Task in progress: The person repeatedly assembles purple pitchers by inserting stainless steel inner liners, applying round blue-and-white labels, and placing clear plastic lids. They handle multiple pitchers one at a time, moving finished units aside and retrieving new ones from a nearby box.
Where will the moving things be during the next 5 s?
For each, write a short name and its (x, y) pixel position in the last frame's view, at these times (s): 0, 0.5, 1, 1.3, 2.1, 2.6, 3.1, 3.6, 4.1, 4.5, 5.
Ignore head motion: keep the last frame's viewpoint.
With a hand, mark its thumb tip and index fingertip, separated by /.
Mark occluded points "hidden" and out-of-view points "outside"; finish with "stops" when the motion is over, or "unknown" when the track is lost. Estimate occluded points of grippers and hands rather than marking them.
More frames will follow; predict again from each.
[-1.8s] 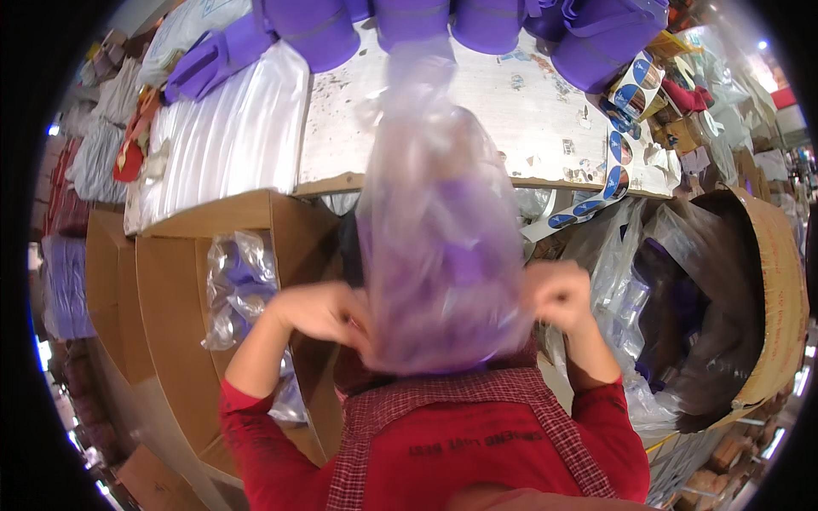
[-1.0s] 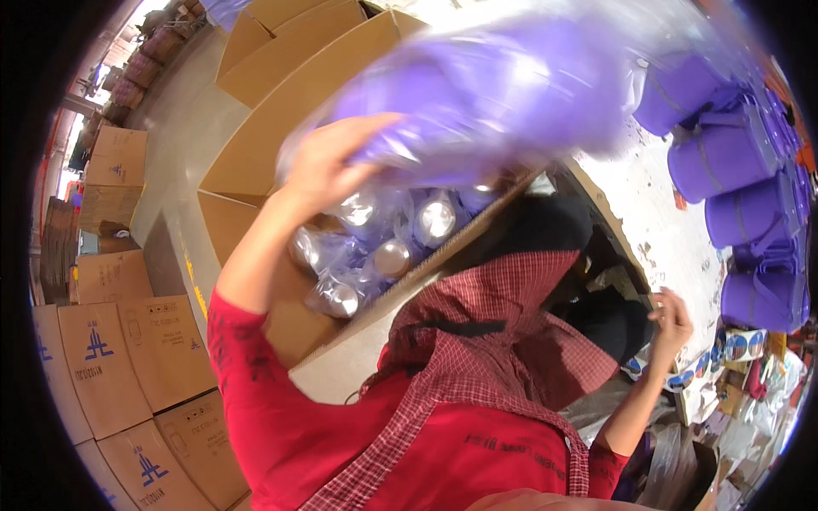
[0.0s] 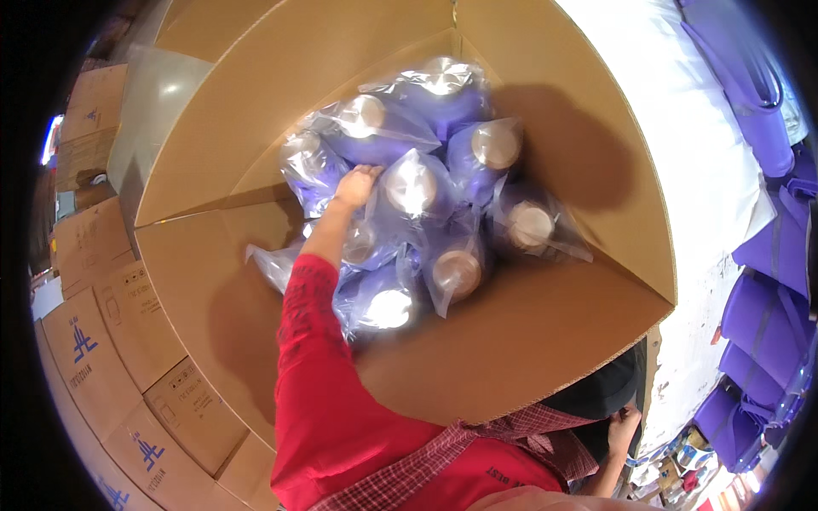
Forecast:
purple thermos in clear bag: (316, 172) (310, 192) (349, 150) (349, 150) hidden hidden hidden hidden hidden hidden hidden
purple thermos pitcher: (767, 319) (767, 319) (784, 331) (754, 408) (583, 430) (583, 430) (583, 430) (582, 438) (581, 440) (581, 440) (571, 412)
strip of blue oval labels: (638, 454) (638, 454) (638, 454) (638, 454) (623, 426) (642, 451) (629, 465) (622, 452) stops
blue and silver oval sticker: hidden hidden hidden hidden (590, 454) (617, 496) (561, 510) (537, 498) (539, 490) stops
left hand: (366, 180)/(373, 169) (330, 199)/(306, 179) (302, 195)/(293, 180) (494, 181)/(507, 157) (689, 414)/(706, 398) (610, 479)/(615, 477) (578, 501)/(594, 500) (521, 470)/(563, 448) (525, 461)/(569, 437) (535, 431)/(569, 403) (690, 373)/(688, 350)

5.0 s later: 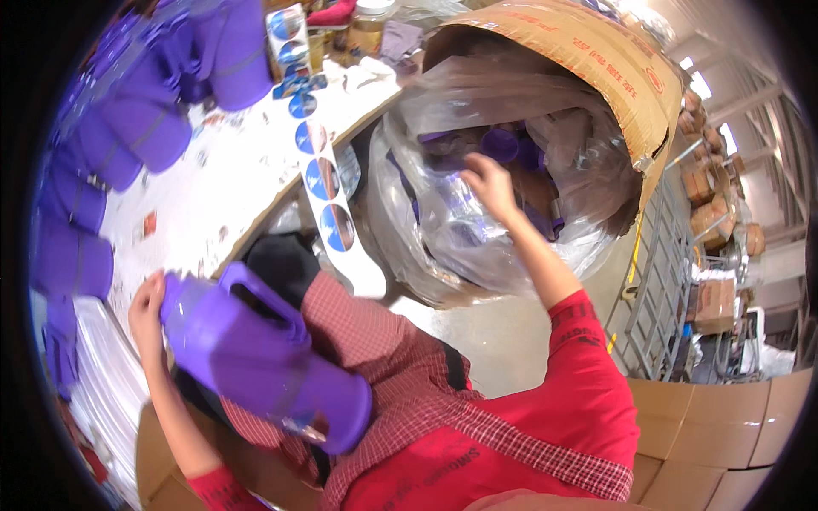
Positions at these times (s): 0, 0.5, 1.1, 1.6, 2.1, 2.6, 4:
purple thermos pitcher: (266, 362) (265, 361) (265, 361) (265, 361) (271, 353) (260, 353) (262, 345)
large clear plastic sack of caps: (492, 185) (491, 191) (518, 180) (477, 193) stops
steel cap with purple rim: hidden hidden hidden (466, 171) (472, 164) (254, 182) (188, 275)
left hand: (158, 283)/(160, 286) (151, 274)/(142, 260) (252, 244)/(255, 223) (138, 313)/(136, 302) (170, 289)/(171, 280) (138, 297)/(156, 260) (156, 305)/(150, 266)
right hand: (463, 182)/(469, 160) (564, 159)/(566, 161) (540, 211)/(528, 203) (577, 177)/(585, 172) (464, 187)/(499, 147) (233, 198)/(226, 136) (195, 230)/(172, 235)

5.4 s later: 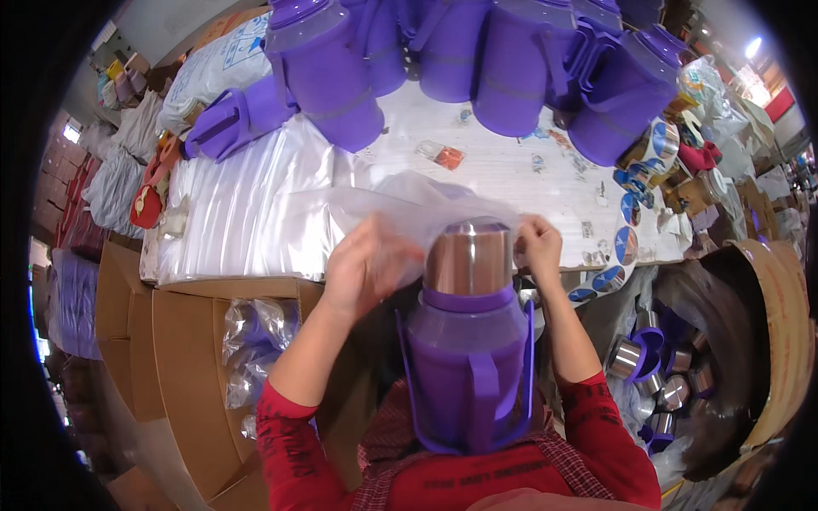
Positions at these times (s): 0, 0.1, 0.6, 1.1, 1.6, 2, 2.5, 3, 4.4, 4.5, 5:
purple thermos pitcher: (467, 358) (467, 358) (467, 358) (461, 348) (326, 335) (241, 476) (262, 448) (276, 414) stops
steel cap with purple rim: (469, 264) (469, 264) (469, 264) (469, 264) (254, 466) (221, 493) (239, 452) (257, 418) stops
clear plastic bag: (409, 215) (432, 233) (469, 263) (454, 283) (365, 239) (249, 466) (282, 437) (273, 418) stops
small black handheld device: hidden hidden hidden hidden hidden hidden hidden hidden (704, 134) (704, 134) (684, 123)
left hand: (377, 235)/(389, 237) (372, 269)/(384, 272) (409, 420)/(409, 410) (388, 345)/(392, 331) (279, 443)/(276, 426) (262, 458)/(260, 455) (252, 453)/(235, 456) (223, 448)/(219, 448) (242, 447)/(235, 440) (244, 449)/(237, 442) (245, 455)/(241, 446)
right hand: (522, 225)/(517, 224) (556, 242)/(546, 238) (542, 427)/(538, 416) (506, 461)/(498, 462) (574, 241)/(558, 225) (409, 318)/(402, 312) (604, 315)/(607, 305) (521, 477)/(517, 473) (684, 124)/(677, 123) (683, 123)/(682, 124) (663, 125)/(662, 123)

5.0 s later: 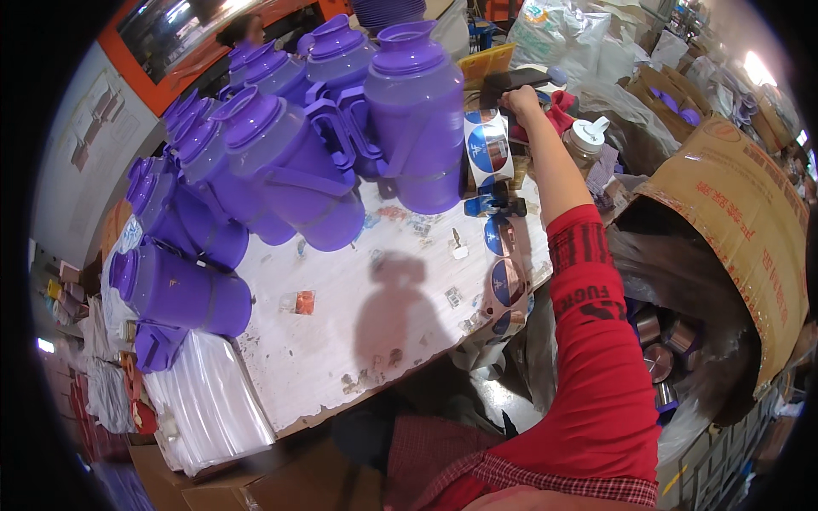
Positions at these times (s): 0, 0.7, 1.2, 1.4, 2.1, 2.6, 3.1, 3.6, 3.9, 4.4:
large cardboard box: (262, 483) (262, 483) (262, 483) (262, 483) (262, 483) (262, 483) outside outside outside outside
right hand: (501, 94)/(500, 93) (511, 87)/(512, 70) (509, 100)/(491, 73) (505, 96)/(488, 69) (479, 109)/(464, 75) (393, 404)/(378, 391) (276, 501)/(268, 499) (277, 508)/(261, 498) (244, 505)/(227, 498) outside

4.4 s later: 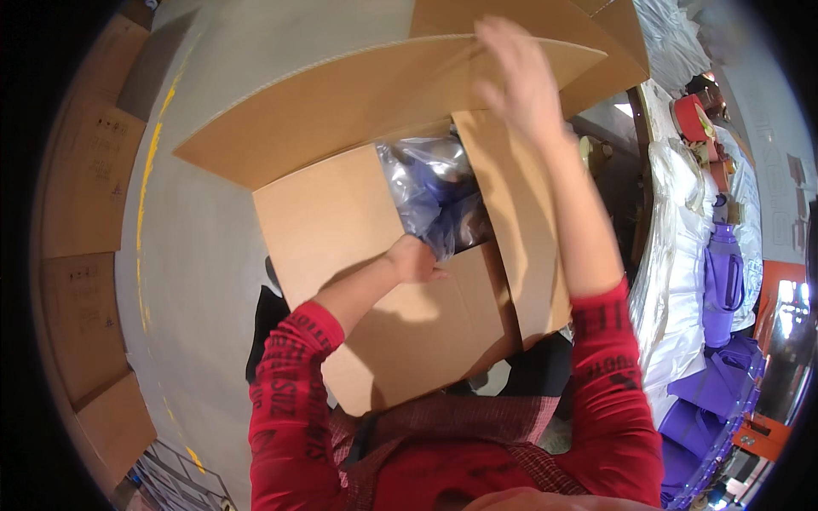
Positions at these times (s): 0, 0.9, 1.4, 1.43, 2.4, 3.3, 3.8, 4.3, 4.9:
large cardboard box: (415, 230) (430, 241) (369, 244) (354, 255) hidden hidden hidden hidden hidden
large cardboard box: (550, 32) (550, 32) (550, 32) (550, 32) (545, 1) (501, 124) (446, 147) stops
purple thermos pitcher: hidden hidden hidden hidden outside outside outside (420, 123) (504, 154)
purple thermos pitcher: hidden hidden hidden hidden outside outside outside (356, 176) (402, 166)
left hand: (440, 275)/(428, 258) (444, 258)/(437, 240) (340, 280)/(332, 276) (321, 289)/(314, 287) (281, 426)/(277, 415) (310, 209)/(320, 207) (374, 176)/(370, 166) (310, 198)/(309, 217) (357, 176)/(357, 182)
right hand: (483, 101)/(486, 64) (570, 212)/(578, 204) (512, 178)/(516, 186) (491, 178)/(500, 185) (539, 33)/(547, 17) (564, 314)/(560, 310) (426, 198)/(436, 208) (437, 186)/(436, 168) (503, 255)/(505, 248)

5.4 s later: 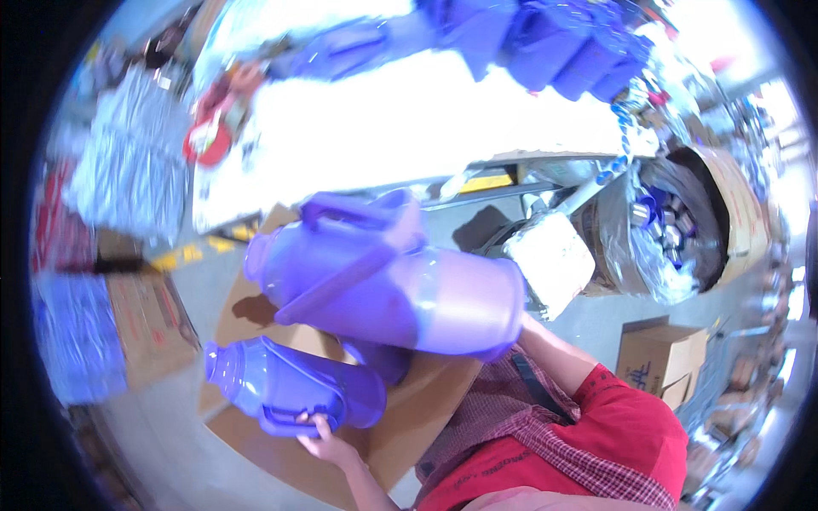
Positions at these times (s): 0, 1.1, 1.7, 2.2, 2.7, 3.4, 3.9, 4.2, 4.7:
purple thermos pitcher: (387, 284) (600, 97) hidden hidden (587, 91) stops
purple thermos pitcher: (298, 387) (518, 75) hidden hidden (525, 74) stops
purple thermos pitcher: (381, 359) (381, 359) (381, 359) (370, 351) (287, 386) (671, 155) (654, 84) (656, 58) hidden
purple thermos pitcher: hidden (487, 8) (487, 8) (487, 8) (487, 8) (487, 8) (487, 8) (492, 13) (518, 42)
left hand: (320, 417)/(308, 412) (541, 137)/(536, 127) (392, 360)/(386, 360) (376, 352)/(356, 361) (296, 431)/(274, 418) (613, 155)/(614, 147) (594, 26)/(598, 13) (505, 9)/outside (397, 29)/(376, 20)
right hand: (474, 287)/(463, 280) (588, 142)/(579, 139) (562, 200)/(559, 199) (526, 312)/(527, 286) (420, 337)/(390, 301) (680, 143)/(681, 145) (654, 87)/(660, 91) outside outside

